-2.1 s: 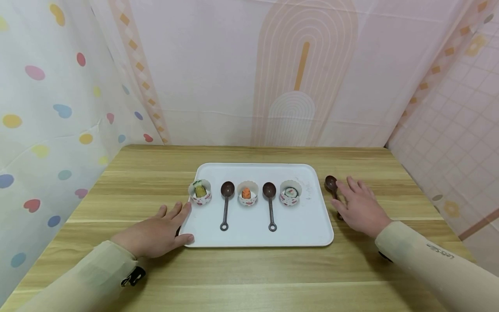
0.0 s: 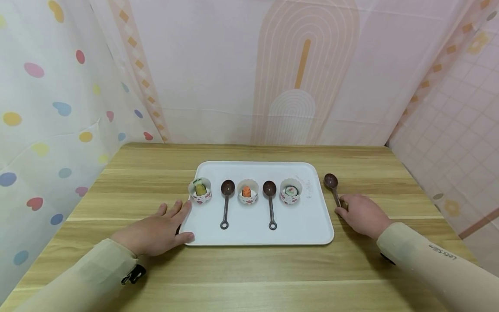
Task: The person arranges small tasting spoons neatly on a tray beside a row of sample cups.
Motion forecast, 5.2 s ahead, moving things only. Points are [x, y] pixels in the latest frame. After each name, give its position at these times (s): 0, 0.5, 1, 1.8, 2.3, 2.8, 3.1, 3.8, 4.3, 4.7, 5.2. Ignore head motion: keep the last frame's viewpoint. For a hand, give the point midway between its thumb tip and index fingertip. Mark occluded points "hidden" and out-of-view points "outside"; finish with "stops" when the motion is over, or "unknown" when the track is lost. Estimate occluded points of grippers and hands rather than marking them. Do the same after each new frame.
dark brown plastic spoon: [334, 193] [334, 193] [338, 194] [330, 188] [321, 193] [315, 198] [313, 199] stops
right hand: [325, 207] [326, 211] [328, 210] [321, 207] [311, 214] [305, 218] [304, 219] stops

